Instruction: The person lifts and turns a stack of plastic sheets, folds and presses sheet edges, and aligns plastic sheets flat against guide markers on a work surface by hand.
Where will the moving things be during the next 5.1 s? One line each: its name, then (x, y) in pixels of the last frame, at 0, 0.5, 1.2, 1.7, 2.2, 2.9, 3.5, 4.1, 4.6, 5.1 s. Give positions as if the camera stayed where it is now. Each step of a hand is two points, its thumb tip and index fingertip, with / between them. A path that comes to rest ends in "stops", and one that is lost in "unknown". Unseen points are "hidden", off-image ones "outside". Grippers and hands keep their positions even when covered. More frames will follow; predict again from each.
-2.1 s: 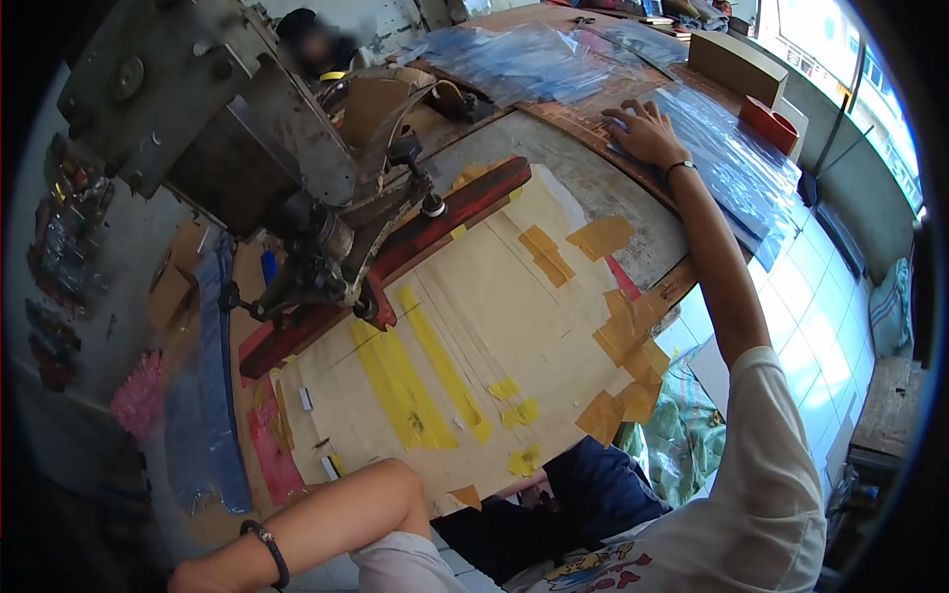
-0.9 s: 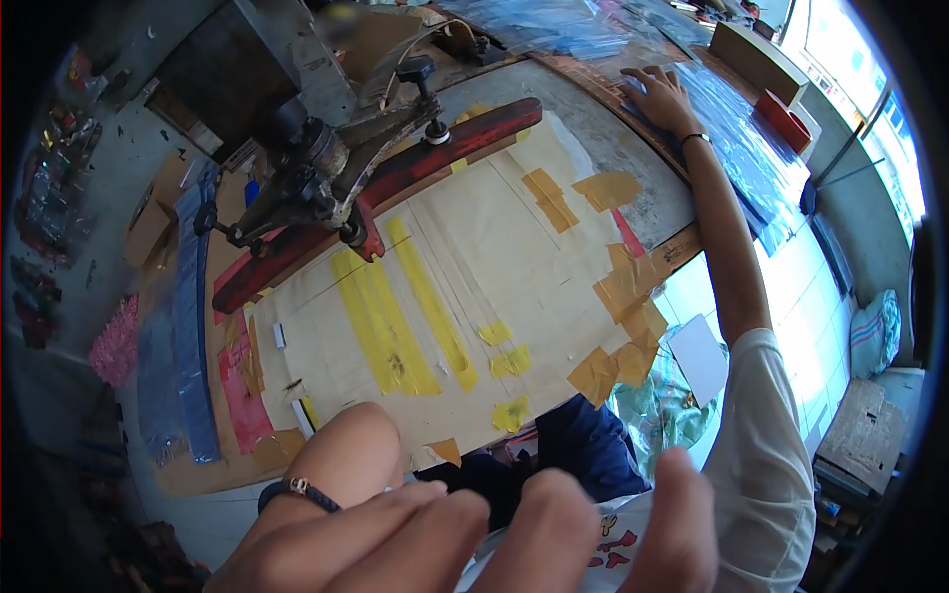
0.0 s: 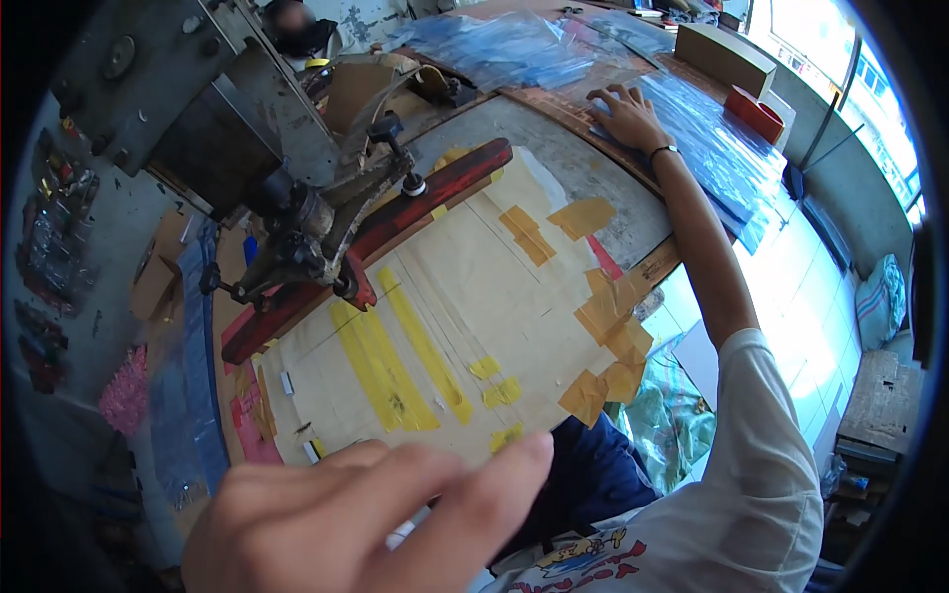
left hand: (485, 513)/(562, 446) (593, 566)/(570, 477) outside (391, 553)/(412, 496) (600, 228)/(594, 198) (597, 223)/(592, 197) (594, 220)/(596, 197) (592, 218)/(594, 200) (594, 216)/(601, 199) (603, 195)/(593, 189)
right hand: (593, 111)/(589, 94) (592, 111)/(590, 95) (593, 111)/(590, 95) (596, 112)/(592, 97) (598, 107)/(596, 98) (606, 95)/(621, 88) (637, 165)/(642, 143) (704, 222)/(720, 194) (725, 227)/(734, 177) (749, 219)/(726, 186)

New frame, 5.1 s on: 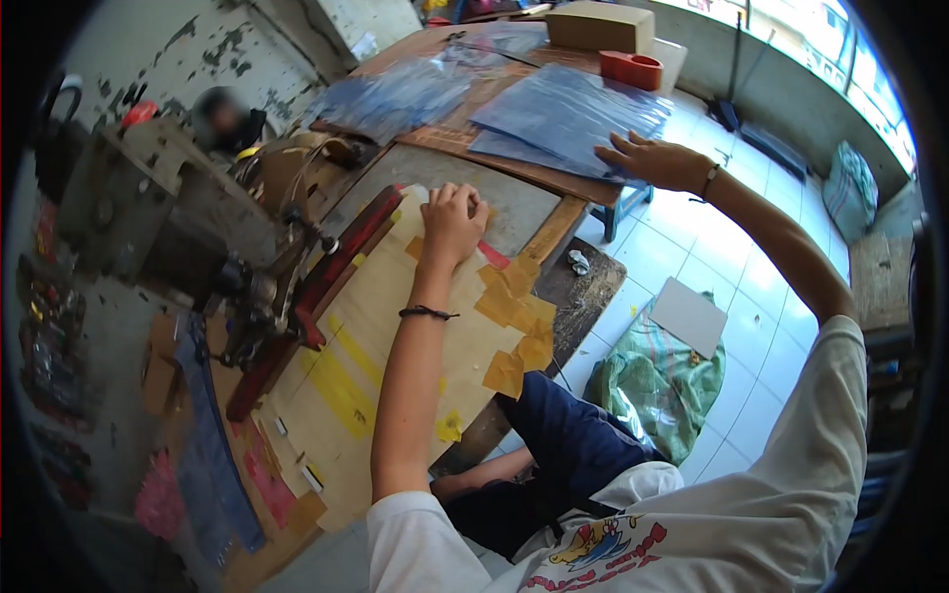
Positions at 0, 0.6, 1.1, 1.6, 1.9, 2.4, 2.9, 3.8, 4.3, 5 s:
stack of clear bluish plastic sheets: (571, 122) (509, 199) (515, 171) (502, 160) (497, 163) (487, 171) (476, 174) (502, 166) (507, 160) (535, 138)
left hand: (483, 202)/(475, 200) (458, 184)/(431, 179) (511, 216)/(461, 175) (490, 203)/(486, 182) (487, 209)/(488, 193) (493, 212)/(488, 192) (495, 213)/(490, 193) (496, 213)/(490, 192) (496, 214)/(491, 193) (489, 206)/(491, 193)
right hand: (636, 168)/(600, 149) (571, 263)/(526, 242) (573, 244)/(546, 191) (530, 200)/(527, 169) (514, 214)/(501, 183) (527, 220)/(516, 199) (525, 215)/(516, 203) (518, 222)/(509, 216) (516, 223)/(509, 217) (469, 114)/(457, 112)

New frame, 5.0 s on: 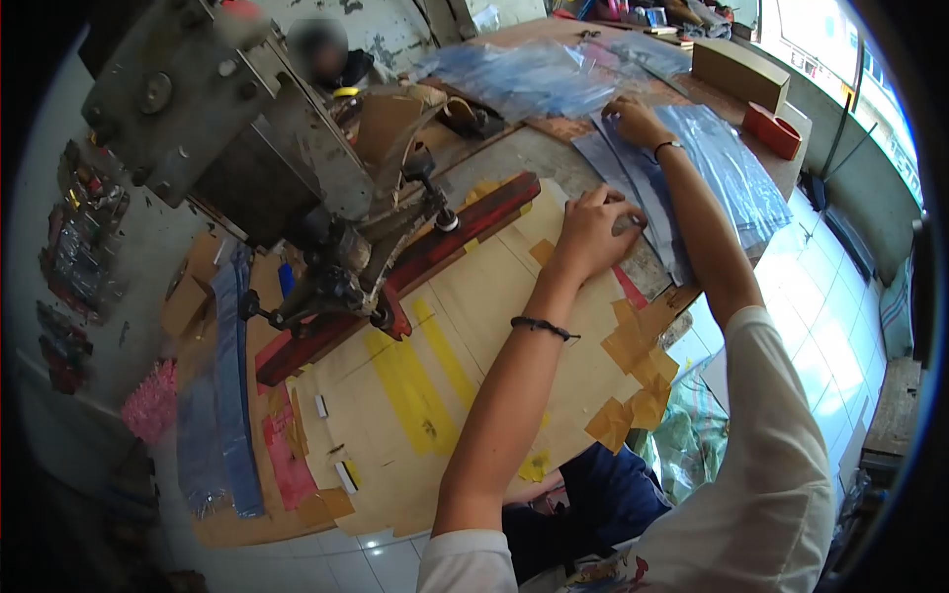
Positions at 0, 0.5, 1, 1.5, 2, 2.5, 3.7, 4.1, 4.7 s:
left hand: (636, 233)/(640, 219) (638, 227)/(646, 214) (651, 242)/(667, 223) (648, 244)/(647, 219) (649, 248)/(649, 220) (669, 239)/(661, 241) (672, 249)/(663, 253) (668, 249)/(662, 250) (664, 252)/(660, 250)
right hand: (614, 121)/(601, 114) (621, 121)/(609, 119) (620, 127)/(610, 123) (679, 277)/(679, 255) (679, 255)/(676, 250) (673, 232)/(668, 226) (670, 244)/(662, 238) (672, 246)/(663, 237) (671, 246)/(665, 245)

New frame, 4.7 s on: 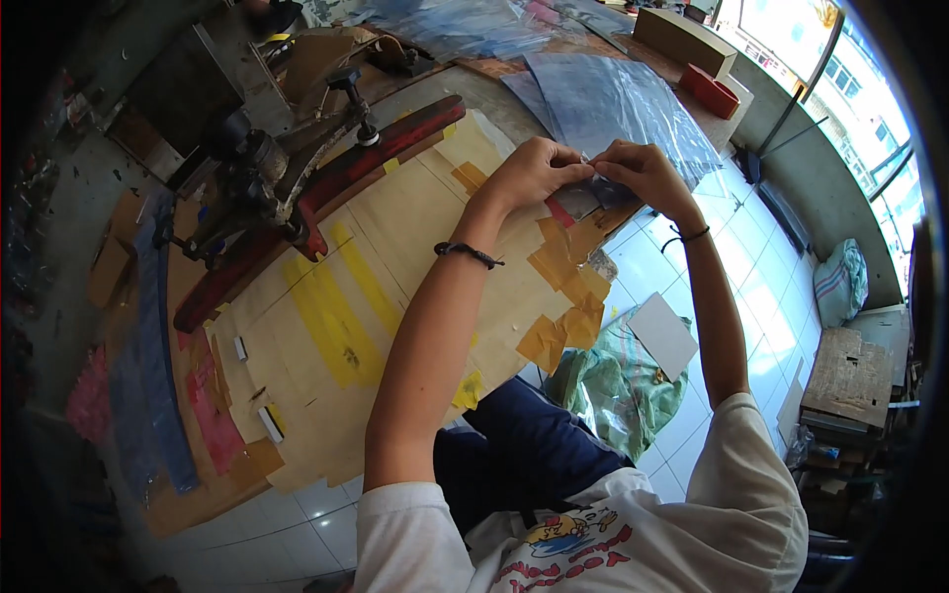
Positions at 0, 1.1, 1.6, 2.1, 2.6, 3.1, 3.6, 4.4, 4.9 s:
left hand: (593, 172)/(589, 173) (594, 142)/(585, 145) (598, 141)/(587, 146) (599, 137)/(590, 144) (585, 144)/(588, 141) (583, 149)/(584, 147) (580, 149)/(584, 148) (587, 129)/(570, 125) (579, 142)/(565, 123)
right hand: (601, 169)/(594, 169) (607, 163)/(609, 158) (613, 159)/(602, 157) (618, 151)/(614, 150) (605, 155)/(595, 146) (600, 159)/(592, 153) (599, 162)/(594, 157) (595, 124)/(591, 125) (581, 128)/(576, 129)

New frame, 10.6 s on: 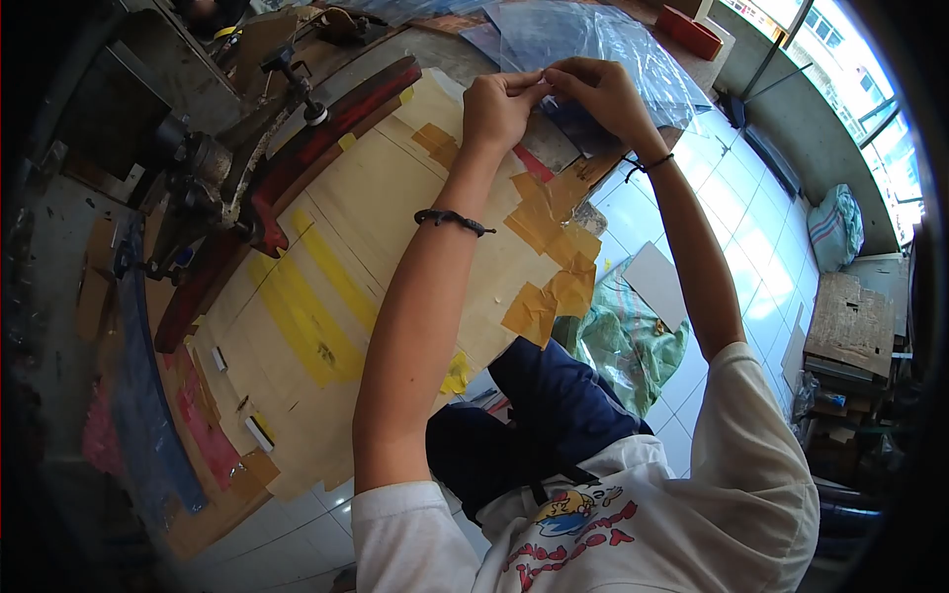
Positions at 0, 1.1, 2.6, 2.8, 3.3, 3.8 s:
left hand: (549, 86)/(541, 74) (549, 86)/(541, 74) (531, 79)/(532, 81) stops

